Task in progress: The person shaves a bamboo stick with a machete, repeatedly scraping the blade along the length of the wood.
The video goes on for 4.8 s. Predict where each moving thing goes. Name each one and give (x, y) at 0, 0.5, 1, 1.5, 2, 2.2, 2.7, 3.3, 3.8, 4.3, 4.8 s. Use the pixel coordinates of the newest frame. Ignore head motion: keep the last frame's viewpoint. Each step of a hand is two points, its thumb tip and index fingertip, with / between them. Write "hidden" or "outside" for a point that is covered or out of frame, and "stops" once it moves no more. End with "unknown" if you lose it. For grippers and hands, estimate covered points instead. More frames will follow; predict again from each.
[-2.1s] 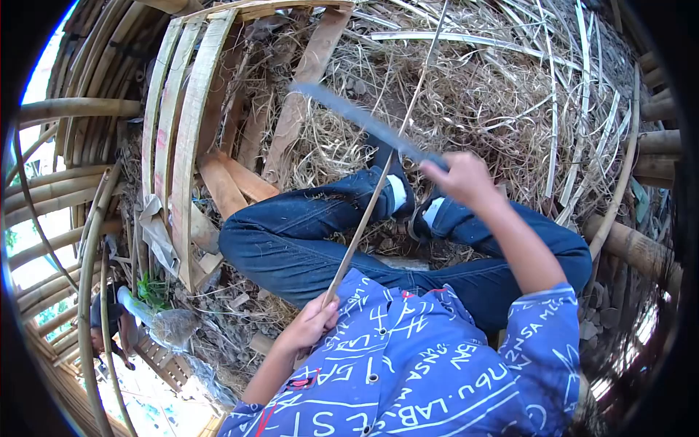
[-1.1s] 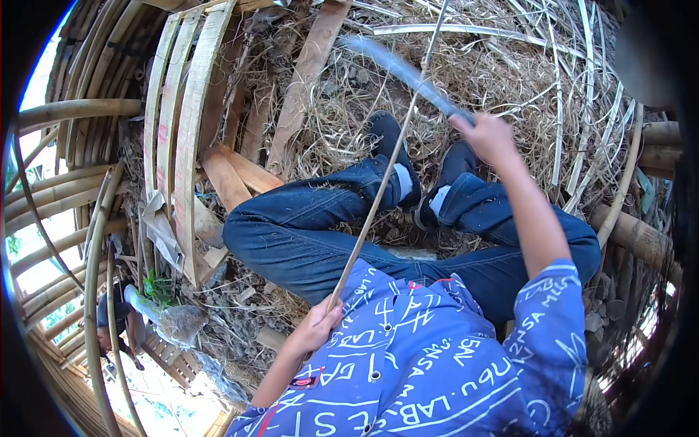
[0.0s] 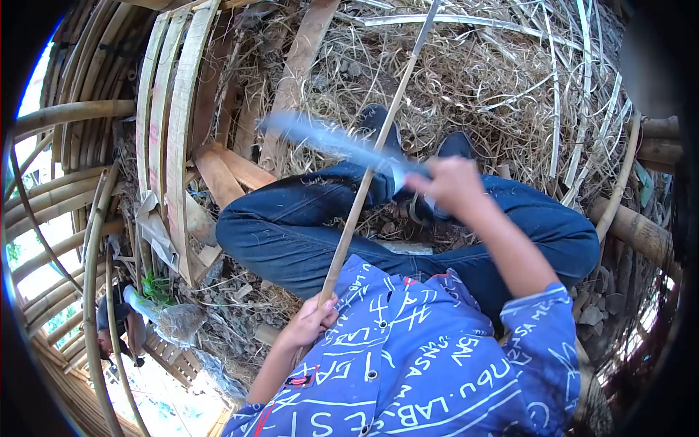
machete with dark handle: (355, 150) (383, 125) (392, 120) (388, 99) (368, 129) (329, 228) (418, 85) (341, 212) (407, 95) (367, 135) (336, 179)
thin bamboo stick: (377, 151) (392, 146) (406, 157) (397, 153) (395, 148) (398, 148) (403, 154) (393, 161) (394, 171) (372, 146) (387, 152)
left hand: (334, 297)/(335, 302) (339, 291)/(331, 292) (348, 300)/(339, 295) (343, 296)/(334, 295) (343, 293)/(340, 292) (346, 294)/(344, 292) (350, 307)/(347, 302) (350, 295)/(343, 286) (347, 306)/(340, 300) (330, 284)/(319, 282) (350, 295)/(342, 301)
right hand: (405, 180)/(430, 174) (426, 168)/(448, 175) (433, 154)/(457, 162) (432, 127)/(456, 131) (417, 178)/(437, 182) (394, 258)/(425, 244) (460, 122)/(485, 131) (410, 232)/(438, 218) (448, 136)/(463, 147) (412, 175)/(430, 183) (398, 218)/(421, 215)

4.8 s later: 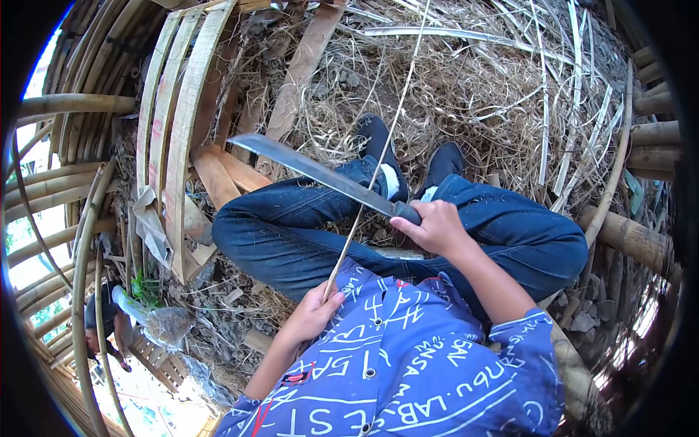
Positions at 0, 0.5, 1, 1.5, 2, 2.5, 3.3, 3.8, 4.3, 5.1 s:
machete with dark handle: (333, 180) (377, 115) (397, 77) (385, 61) (370, 118) (419, 48) (428, 67) (434, 72) (389, 151) (490, 32)
thin bamboo stick: (382, 156) (388, 158) (393, 159) (378, 156) (376, 157) (392, 150) (377, 143) (387, 139) (381, 148) (401, 147)
left hand: (344, 294)/(335, 300) (343, 298)/(344, 295) (340, 306)/(343, 296) (326, 309)/(325, 312) (317, 311)/(319, 314) (315, 317)/(318, 321) (285, 303)/(281, 311) (284, 306)/(277, 313) (293, 306)/(289, 313) (290, 303)/(288, 309)
right hand: (392, 219)/(414, 217) (425, 148)/(445, 150) (433, 105)/(453, 114) (426, 87)/(452, 94) (427, 143)/(447, 139) (455, 91)/(476, 106) (470, 100)/(495, 102) (486, 124)/(516, 127) (446, 179)/(481, 167) (523, 66)/(546, 78)

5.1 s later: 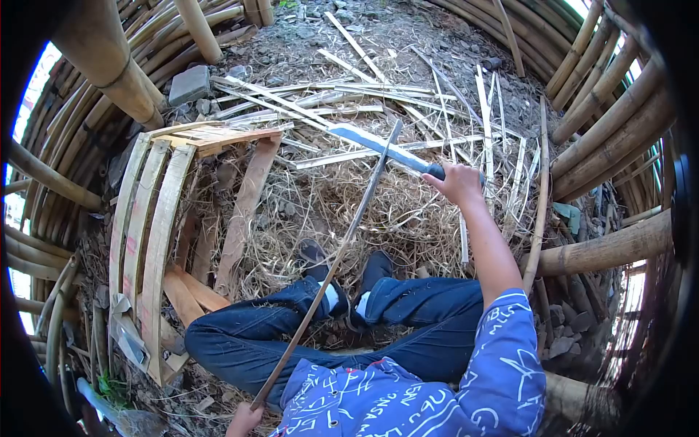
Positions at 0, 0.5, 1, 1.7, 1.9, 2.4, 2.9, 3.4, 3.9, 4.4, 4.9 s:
machete with dark handle: (393, 152) (462, 117) (411, 156) (292, 272) (339, 278) (470, 241) (553, 107) (528, 124) (374, 202) (452, 124) (392, 208)
thin bamboo stick: (336, 262) (307, 265) (327, 267) (293, 280) (305, 265) (302, 261) (335, 248) (355, 210) (415, 135) (439, 180) (412, 184)
left hand: (261, 404)/(260, 410) (267, 411)/(266, 417) (268, 392)/(262, 399) (271, 372)/(268, 379) (285, 377)/(274, 378) (277, 368)/(277, 376) (311, 291)/(305, 291) (352, 242)/(349, 247) (372, 257)/(364, 267) (353, 296)/(346, 299) (374, 299)/(359, 307)
right hand: (422, 174)/(446, 174) (477, 143)/(491, 160) (437, 201)/(449, 222) (337, 314)/(350, 330) (365, 301)/(364, 322) (480, 322)/(446, 334) (568, 228)/(515, 255) (549, 204)/(509, 235) (441, 249)/(457, 244) (474, 175)/(486, 184) (439, 230)/(455, 225)

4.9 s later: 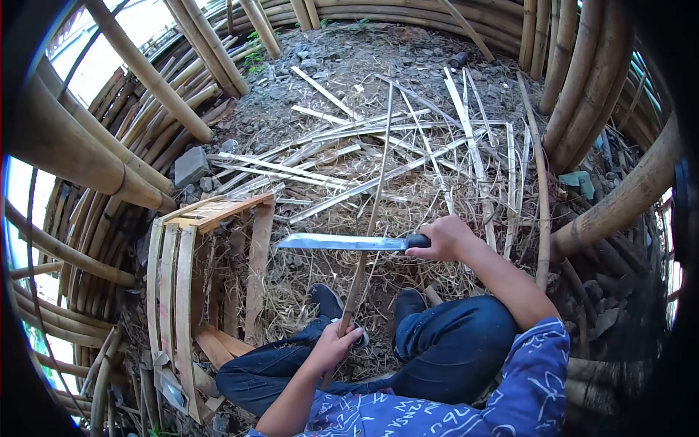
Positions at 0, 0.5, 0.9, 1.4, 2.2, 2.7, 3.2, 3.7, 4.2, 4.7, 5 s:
machete with dark handle: (360, 243) (362, 253) (402, 204) (354, 271) (355, 258) (407, 211) (380, 230) (401, 209) (362, 262) (370, 243) (404, 218)
thin bamboo stick: (374, 216) (384, 229) (389, 247) (380, 247) (380, 250) (387, 259) (377, 259) (377, 269) (365, 288) (369, 281) (373, 308)
left hand: (361, 327)/(348, 336) (359, 312)/(357, 325) (355, 337)/(352, 344) (343, 351)/(342, 358) (341, 352)/(337, 354) (332, 376)/(330, 378) (334, 378)/(334, 382) (316, 391)/(315, 393) (309, 423)/(305, 420) (311, 414)/(303, 410) outside/(293, 427)
right hand: (409, 252)/(430, 241) (409, 261)/(432, 255) (430, 228)/(442, 236) (401, 267)/(420, 263) (401, 267)/(422, 262) (437, 231)/(451, 236) (415, 244)/(433, 251) (428, 228)/(447, 236) (408, 263)/(420, 257) (410, 255)/(427, 250) (432, 230)/(450, 232)

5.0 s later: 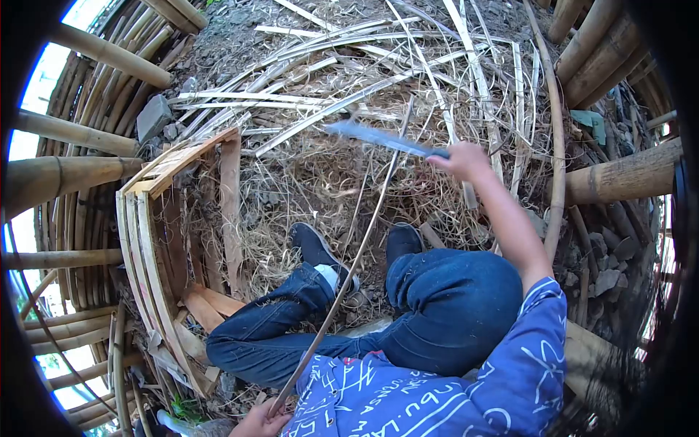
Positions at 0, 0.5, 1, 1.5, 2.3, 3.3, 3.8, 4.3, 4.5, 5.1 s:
machete with dark handle: (393, 142) (388, 118) (317, 124) (252, 198) (251, 123) (241, 220) (243, 204) (243, 196) (273, 135) (244, 208)
thin bamboo stick: (360, 251) (353, 223) (315, 151) (300, 128) (253, 139) (266, 126) (301, 126) (284, 136) (313, 126) (281, 146)
left hand: (288, 416)/(287, 396) (288, 373)/(276, 366) (305, 324)/(289, 321) (286, 321)/(280, 321) (270, 331)/(260, 329) (276, 326)/(264, 322) (291, 326)/(282, 317) (276, 331)/(269, 326) (286, 330)/(276, 324) (273, 329)/(262, 318)
right hand: (429, 159)/(450, 161) (427, 152)/(446, 161) (400, 166)/(421, 155) (351, 238)/(391, 203) (349, 185)/(395, 155) (345, 261)/(384, 205) (354, 256)/(387, 207) (352, 223)/(388, 189) (372, 207)/(404, 183) (345, 234)/(385, 192)

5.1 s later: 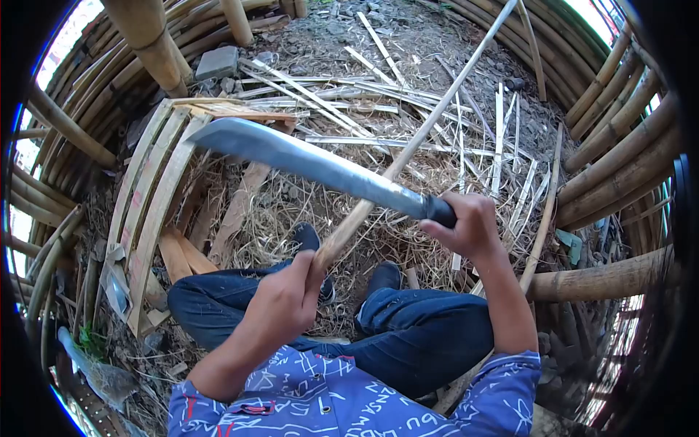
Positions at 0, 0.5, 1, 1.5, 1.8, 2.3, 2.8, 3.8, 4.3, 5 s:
machete with dark handle: (339, 175) (358, 162) (332, 199) (413, 131) (377, 158) (405, 139) (397, 157) (360, 186) (320, 218) (344, 187)
thin bamboo stick: (410, 150) (424, 156) (425, 161) (417, 182) (422, 172) (401, 172) (415, 179) (404, 172) (402, 167) (418, 169)
left hand: (315, 277)/(312, 263) (317, 284)/(314, 273) (325, 291)/(326, 284) (320, 308)/(320, 307) (304, 314)/(302, 311) (294, 320)/(291, 315) (288, 306)/(284, 298) (318, 289)/(309, 284) (323, 284)/(313, 276) (325, 295)/(315, 289)
right hand: (413, 223)/(439, 212) (420, 224)/(443, 216) (420, 236)/(440, 220) (446, 192)/(463, 205) (441, 210)/(458, 212) (439, 209)/(457, 211) (436, 220)/(458, 222) (424, 220)/(450, 215) (391, 245)/(418, 227) (417, 232)/(438, 223)

